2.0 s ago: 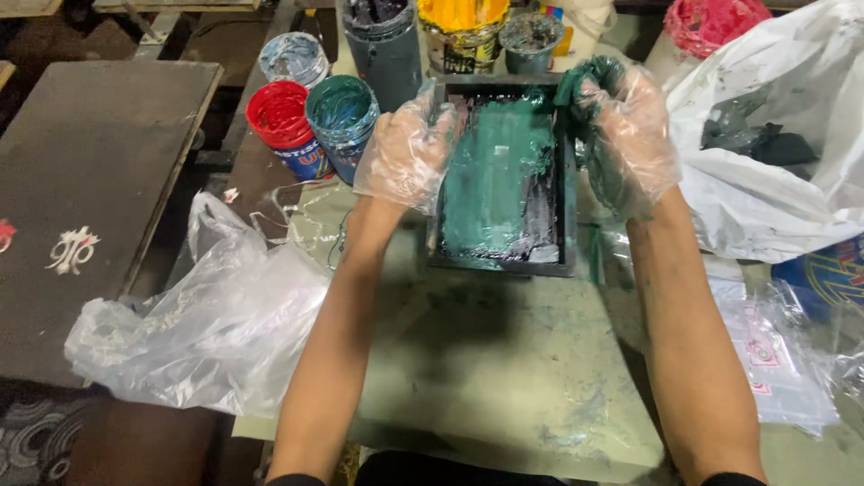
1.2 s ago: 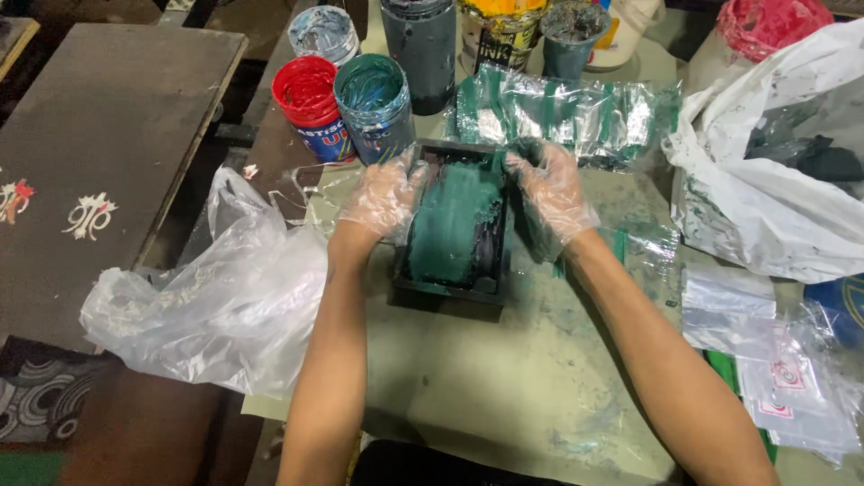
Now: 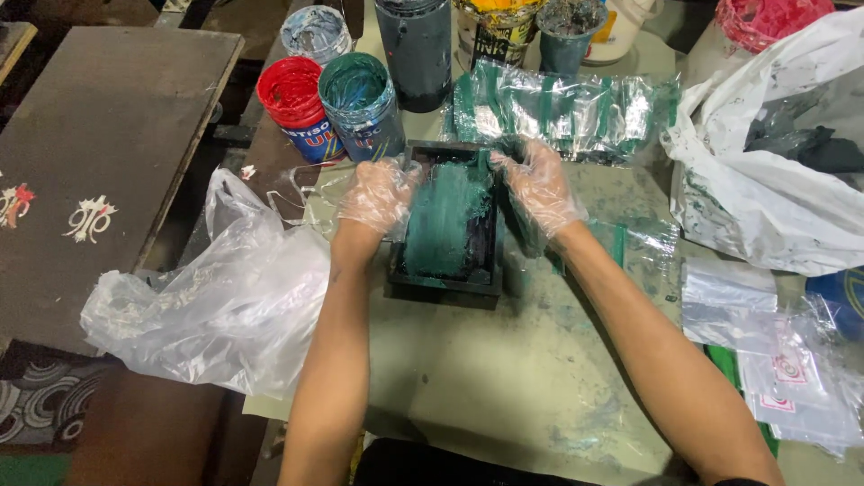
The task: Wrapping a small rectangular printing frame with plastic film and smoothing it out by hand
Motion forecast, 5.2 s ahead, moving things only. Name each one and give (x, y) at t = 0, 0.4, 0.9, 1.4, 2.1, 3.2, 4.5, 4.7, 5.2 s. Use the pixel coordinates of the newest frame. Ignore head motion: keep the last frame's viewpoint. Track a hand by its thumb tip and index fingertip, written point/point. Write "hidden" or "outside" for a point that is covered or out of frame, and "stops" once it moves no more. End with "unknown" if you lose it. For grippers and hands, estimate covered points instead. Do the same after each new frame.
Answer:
small ink-covered scraper: hidden hidden hidden (475, 177) (463, 183) (451, 223) (454, 190) (448, 174) (446, 228)
left hand: (417, 169)/(398, 184) (420, 167)/(401, 182) (415, 174)/(401, 189) (422, 171)/(401, 185) (445, 140)/(434, 134) (452, 147)/(438, 138) (437, 164)/(428, 151) (440, 171)/(432, 156) (439, 167)/(425, 148)
right hand: (500, 163)/(505, 158) (494, 167)/(498, 159) (488, 175)/(490, 168) (476, 192)/(474, 185) (470, 202)/(471, 192) (459, 251)/(453, 248) (453, 207)/(454, 208) (435, 186)/(447, 187) (448, 238)/(446, 239)

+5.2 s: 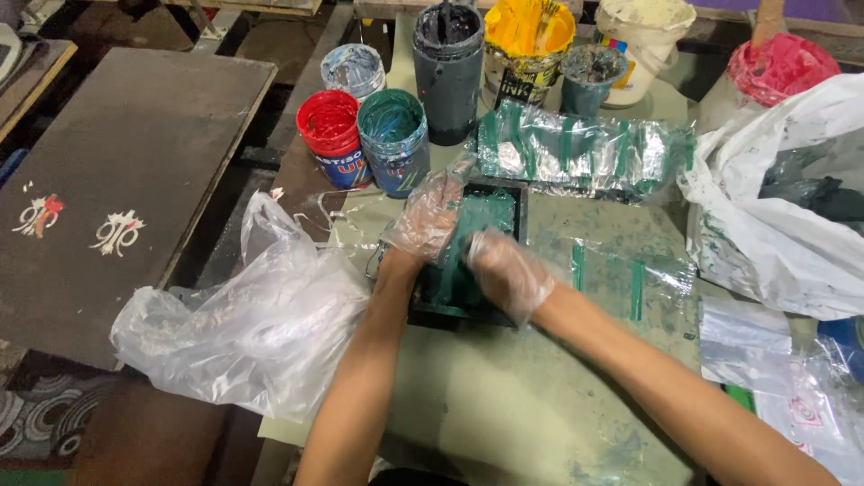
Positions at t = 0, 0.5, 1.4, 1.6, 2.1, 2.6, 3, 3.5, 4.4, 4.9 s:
small black printing frame with green ink: (470, 252) (468, 255) (468, 252) (469, 254) (471, 249) (470, 249) (470, 251) (471, 258) (492, 238) (552, 305)
clear plastic sheet with green stripes: (601, 277) (601, 277) (601, 277) (601, 277) (601, 277) (601, 277) (601, 277) (569, 285) (596, 287) (573, 244)
small ink-covered scraper: (467, 251) (473, 197) (469, 211) (469, 193) (462, 267) (466, 270) (455, 271) (455, 271) (492, 276) (554, 327)
left hand: (472, 193)/(457, 174) (455, 200)/(456, 178) (476, 185)/(464, 164) (470, 174)/(460, 168) (471, 173)/(463, 169) (469, 186)/(457, 176) (480, 200)/(476, 163) (465, 198)/(473, 180) (419, 188)/(422, 163) (464, 273)/(444, 258)
right hand: (468, 262)/(466, 262) (472, 224)/(477, 232) (467, 217)/(472, 222) (456, 208)/(462, 212) (456, 271)/(467, 269) (486, 282)/(489, 268) (515, 221)/(503, 208) (573, 254)/(578, 230) (596, 255)/(588, 224) (603, 186)/(574, 196)

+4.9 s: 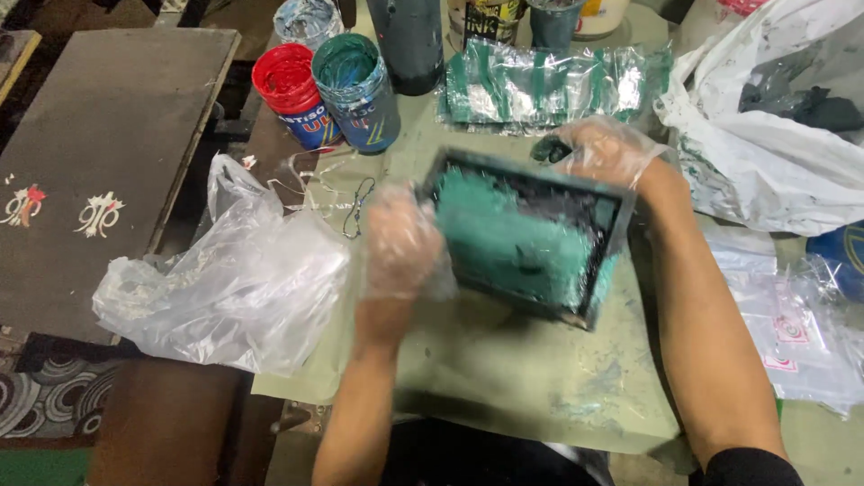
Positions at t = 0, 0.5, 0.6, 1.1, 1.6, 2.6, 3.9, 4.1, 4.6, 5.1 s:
small black printing frame with green ink: (524, 236) (539, 300) stops
clear plastic sheet with green stripes: (553, 182) (537, 212) (541, 213) (542, 210) (549, 209) (564, 89) (570, 77) (568, 79) (548, 86) (548, 86)
small ink-covered scraper: (529, 259) (560, 312) stops
left hand: (430, 208)/(408, 195) (469, 295)/(440, 268) (467, 290)/(435, 275) (493, 172)/(496, 174) (506, 186)/(503, 180) (492, 67)/(534, 44) (499, 29)/(514, 4) (489, 33)/(509, 14) (580, 4)/(563, 39) (635, 100)/(638, 110)
right hand: (581, 118)/(554, 134) (579, 162)/(576, 141) (596, 167)/(589, 165) (597, 192)/(608, 180) (599, 182)/(615, 176) (640, 73)/(654, 73) (658, 17)/(662, 6) (671, 18)/(671, 10) outside outside

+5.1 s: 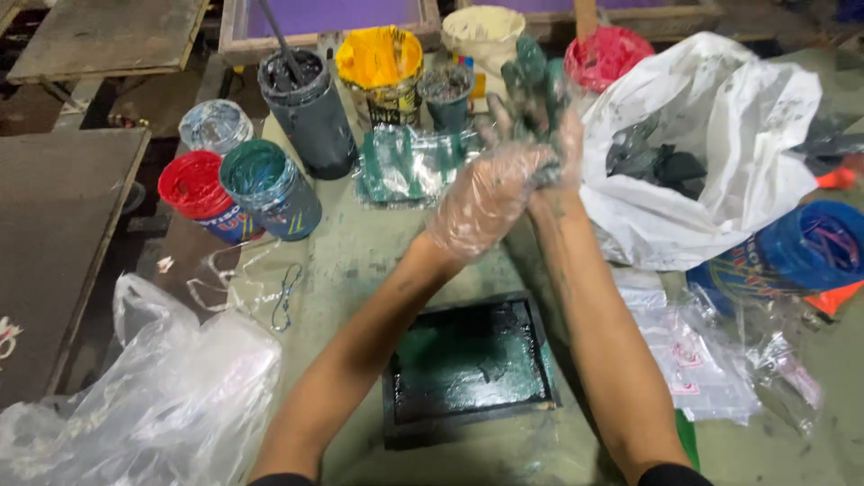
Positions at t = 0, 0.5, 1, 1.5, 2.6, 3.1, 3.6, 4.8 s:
plain clear plastic sheet: (637, 297) (637, 297) (637, 297) (637, 297) (628, 304) (638, 282) (651, 264) (545, 206)
left hand: (519, 177)/(524, 184) (559, 217)/(571, 219) (592, 233)/(564, 243) (655, 226)/(633, 238) (597, 268)/(589, 274) (591, 245)/(585, 236) (636, 218)/(634, 213) (462, 167)/(471, 166)
right hand: (569, 88)/(524, 70) (557, 142)/(524, 104) (612, 133)/(567, 142) (696, 190)/(685, 191) (786, 248)/(745, 250) (748, 231)/(727, 237) (712, 232)/(706, 234) (621, 258)/(630, 265)

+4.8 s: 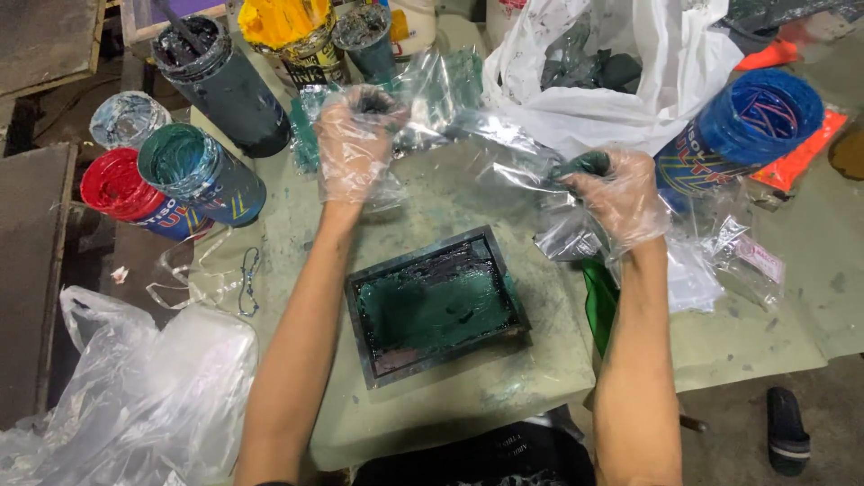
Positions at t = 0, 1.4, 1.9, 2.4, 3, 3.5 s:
plain clear plastic sheet: (475, 135) (389, 90) (386, 107) (399, 116) (487, 134) (478, 116)
left hand: (382, 111)/(391, 107) (314, 69)/(291, 53) (318, 73)/(255, 2) (297, 74)/outside (269, 70)/(246, 27) (450, 139)/(465, 81)
right hand: (562, 174)/(572, 179) (483, 125)/(472, 65) (445, 145)/(454, 146) (482, 129)/(487, 125) (478, 123)/(482, 123) (500, 23)/(489, 44)

